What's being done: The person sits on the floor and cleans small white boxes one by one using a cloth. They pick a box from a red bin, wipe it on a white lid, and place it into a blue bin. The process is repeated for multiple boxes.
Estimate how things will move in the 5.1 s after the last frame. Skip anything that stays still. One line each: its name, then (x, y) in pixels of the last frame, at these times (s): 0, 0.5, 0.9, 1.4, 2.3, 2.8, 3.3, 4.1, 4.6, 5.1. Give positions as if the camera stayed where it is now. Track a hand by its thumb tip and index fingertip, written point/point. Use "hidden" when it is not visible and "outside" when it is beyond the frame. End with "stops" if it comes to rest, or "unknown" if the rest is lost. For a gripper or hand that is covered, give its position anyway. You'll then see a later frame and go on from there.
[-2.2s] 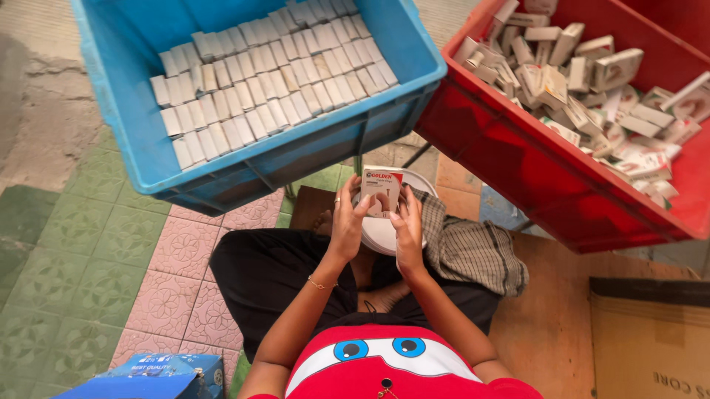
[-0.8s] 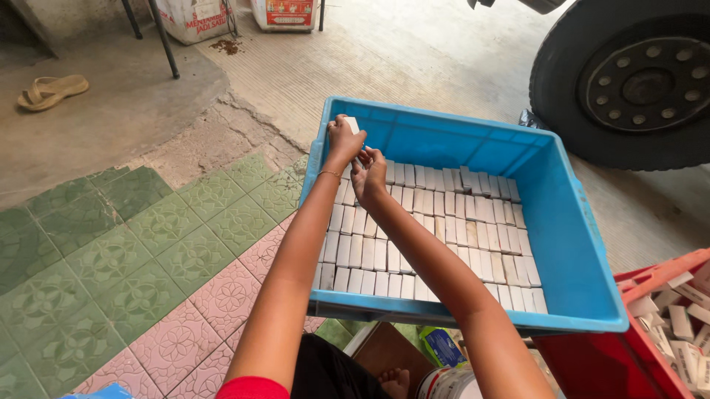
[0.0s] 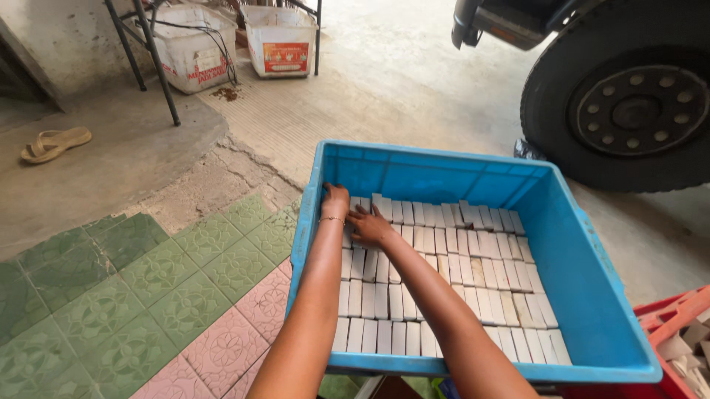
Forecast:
left hand: (342, 194)/(338, 183) (350, 207)/(342, 193) (354, 215)/(344, 200) (412, 243)/(386, 229) outside outside outside outside outside outside
right hand: (342, 240)/(331, 217) (338, 240)/(342, 232) (344, 232)/(354, 202) (393, 245)/(390, 220) outside outside outside outside outside outside

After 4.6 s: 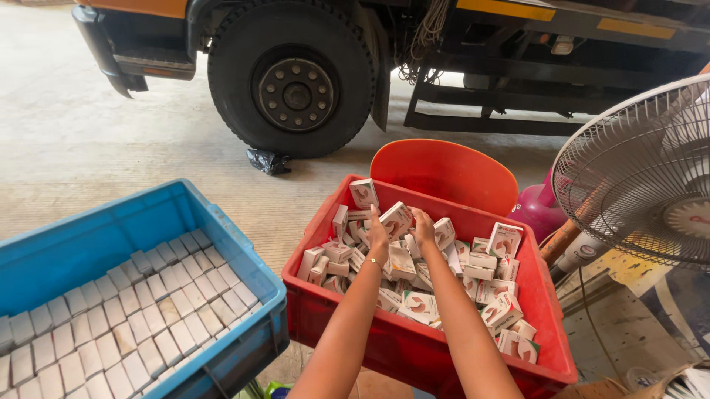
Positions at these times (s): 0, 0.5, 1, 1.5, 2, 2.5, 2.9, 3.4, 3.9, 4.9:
small white printed box: (396, 221) (356, 248) (258, 384) outside outside outside outside outside stops
left hand: (372, 189)/(371, 227) (334, 241)/(346, 262) outside outside outside outside outside outside outside outside
right hand: (408, 200)/(401, 198) (369, 232)/(358, 214) (271, 391)/(255, 361) outside outside outside outside outside outside outside

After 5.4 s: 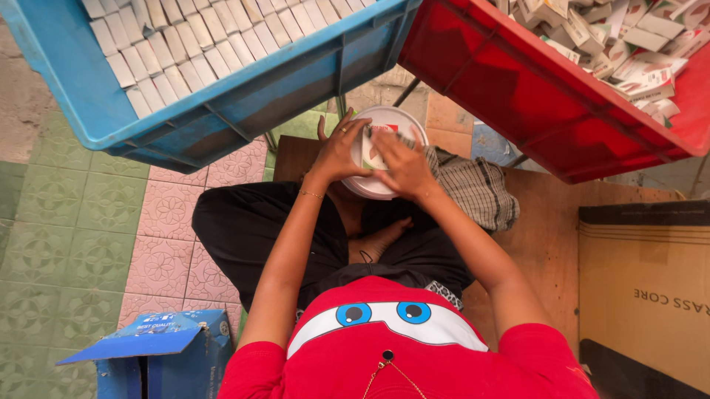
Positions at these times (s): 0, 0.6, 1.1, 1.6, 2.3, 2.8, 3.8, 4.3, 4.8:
right hand: (369, 178)/(370, 141) (389, 180)/(384, 147) (379, 203)/(369, 169) (375, 184)/(379, 142) (371, 203)/(369, 162) (379, 193)/(382, 150) (360, 196)/(362, 156) (381, 183)/(386, 147) (377, 192)/(376, 157)

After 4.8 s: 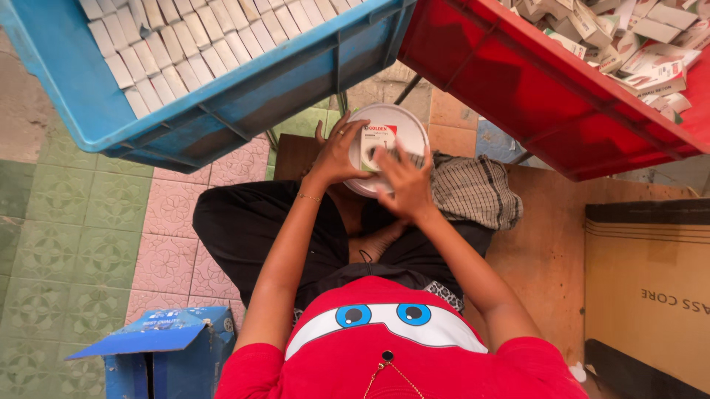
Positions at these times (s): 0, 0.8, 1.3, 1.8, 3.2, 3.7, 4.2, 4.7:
left hand: (376, 186)/(372, 125) (373, 184)/(372, 125) (391, 182)/(393, 125) (383, 189)/(390, 127) (381, 190)/(387, 128) stops
right hand: (374, 192)/(373, 157) (371, 201)/(370, 168) (394, 186)/(395, 160) (382, 197)/(374, 156) (387, 186)/(379, 149) (386, 205)/(365, 181) (380, 183)/(369, 153) (384, 172)/(369, 151)

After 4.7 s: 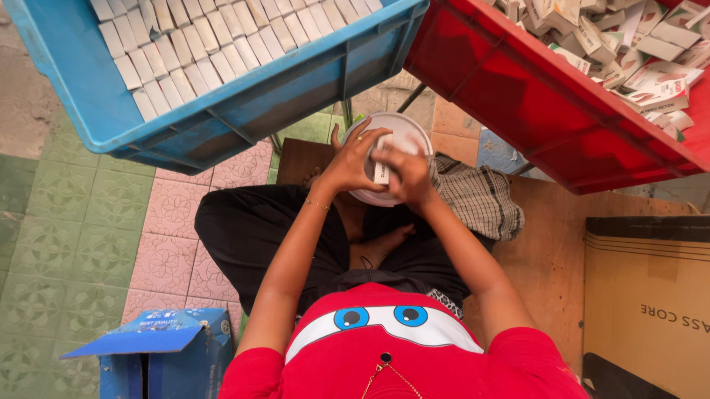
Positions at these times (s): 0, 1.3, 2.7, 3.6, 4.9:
left hand: (384, 198)/(390, 139) (387, 200)/(391, 139) (377, 191)/(374, 137) stops
right hand: (390, 181)/(375, 160) (400, 187)/(382, 165) (364, 200)/(358, 173) (367, 203)/(365, 175) (371, 184)/(379, 150)

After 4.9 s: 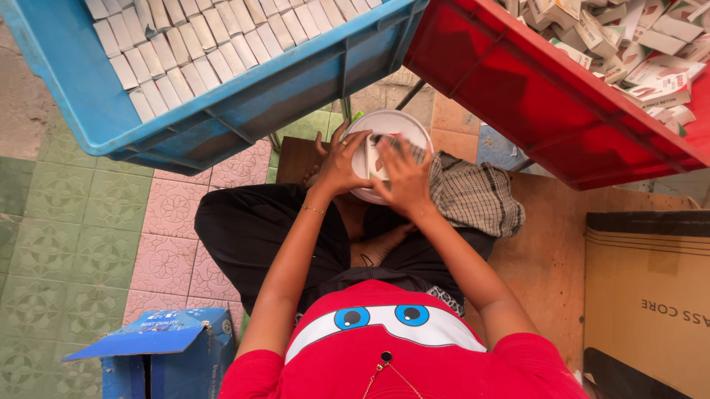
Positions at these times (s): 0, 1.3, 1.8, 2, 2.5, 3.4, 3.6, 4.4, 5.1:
right hand: (371, 183)/(378, 148) (390, 192)/(392, 165) (368, 201)/(375, 163) (375, 181)/(386, 142) (361, 202)/(362, 164) (359, 210)/(370, 165) (369, 183)/(383, 142) (361, 201)/(367, 164) (364, 217)/(362, 182)

